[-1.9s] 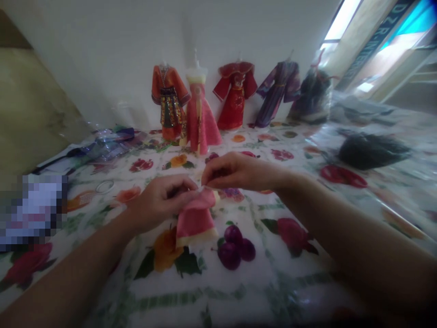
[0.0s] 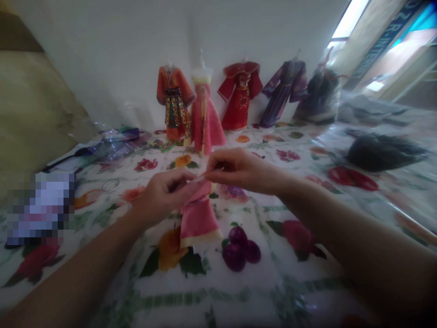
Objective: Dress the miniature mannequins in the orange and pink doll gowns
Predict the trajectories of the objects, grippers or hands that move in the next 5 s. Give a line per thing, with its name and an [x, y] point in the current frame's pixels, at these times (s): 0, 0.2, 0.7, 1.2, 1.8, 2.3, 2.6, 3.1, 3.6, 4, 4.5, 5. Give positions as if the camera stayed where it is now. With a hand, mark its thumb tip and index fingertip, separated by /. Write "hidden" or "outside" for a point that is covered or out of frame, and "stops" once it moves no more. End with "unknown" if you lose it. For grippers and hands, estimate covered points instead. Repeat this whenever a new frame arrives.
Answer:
left hand: [200, 185]/[200, 185] [200, 184]/[201, 185] [201, 183]/[203, 185] [202, 182]/[204, 185] [195, 178]/[198, 185] [199, 189]/[201, 178] [193, 187]/[193, 175] [196, 186]/[197, 189] [199, 183]/[199, 186] [199, 182]/[198, 184] stops
right hand: [207, 178]/[212, 180] [206, 177]/[212, 179] [205, 175]/[212, 180] [205, 174]/[213, 180] [205, 175]/[202, 176] [214, 177]/[203, 173] [210, 180]/[197, 175] [208, 183]/[206, 176] [206, 179]/[211, 179] [200, 177]/[208, 181] stops

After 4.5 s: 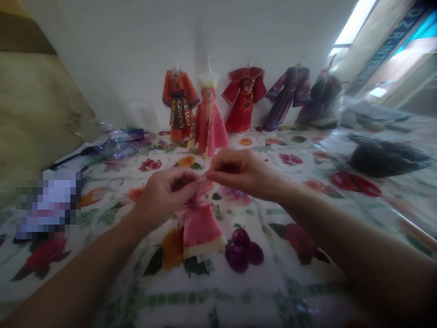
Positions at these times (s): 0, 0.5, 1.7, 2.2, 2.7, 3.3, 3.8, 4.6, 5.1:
right hand: [208, 175]/[214, 181] [207, 176]/[213, 183] [209, 179]/[210, 184] [216, 181]/[209, 177] [213, 178]/[209, 181] [210, 179]/[208, 181] [207, 179]/[207, 182] [204, 181]/[205, 183] [204, 181]/[204, 184]

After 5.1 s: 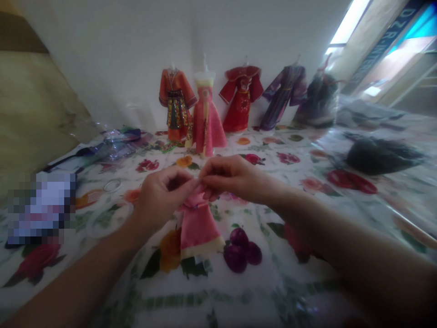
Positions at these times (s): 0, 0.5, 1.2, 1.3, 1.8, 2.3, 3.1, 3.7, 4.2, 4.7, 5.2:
left hand: [200, 180]/[195, 185] [201, 182]/[195, 183] [197, 180]/[193, 182] [197, 180]/[193, 182] [189, 184]/[196, 180] [192, 185]/[191, 188] [194, 197]/[195, 200] [188, 186]/[184, 189] [191, 188]/[189, 191] [191, 186]/[191, 192] [187, 183]/[191, 188]
right hand: [201, 182]/[201, 184] [204, 184]/[202, 183] [207, 179]/[200, 180] [208, 177]/[199, 178] [207, 174]/[215, 180] [210, 168]/[216, 174] [206, 192]/[204, 195] [217, 171]/[216, 174] [207, 184]/[204, 185] [208, 182]/[207, 189] [216, 173]/[205, 175]

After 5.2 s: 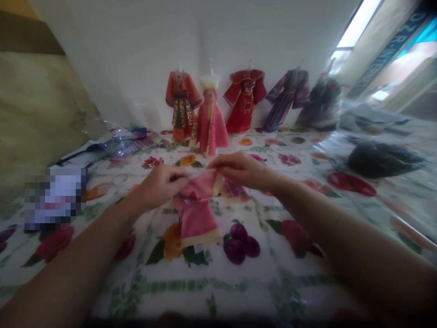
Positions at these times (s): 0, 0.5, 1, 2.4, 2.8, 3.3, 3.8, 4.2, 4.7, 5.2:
left hand: [192, 179]/[195, 184] [201, 183]/[196, 188] [192, 179]/[192, 188] [196, 182]/[198, 185] [198, 186]/[201, 190] [195, 188]/[199, 191] [195, 188]/[195, 192] stops
right hand: [219, 170]/[208, 172] [206, 179]/[212, 185] [209, 172]/[215, 179] [206, 183]/[207, 184] [207, 188]/[208, 189] [205, 187]/[207, 191] [207, 189]/[206, 192] stops

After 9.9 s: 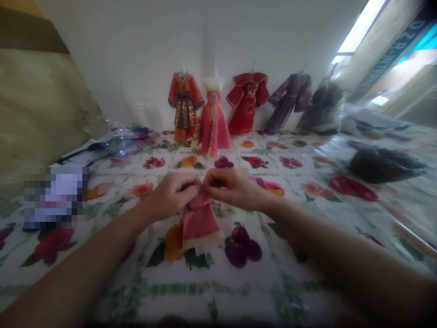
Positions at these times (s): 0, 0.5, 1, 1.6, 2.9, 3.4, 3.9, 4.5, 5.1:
pink doll jacket with cream trim: [199, 216] [200, 217] [200, 216] [200, 216] [199, 216] [200, 216] [199, 216] [201, 217] [197, 225]

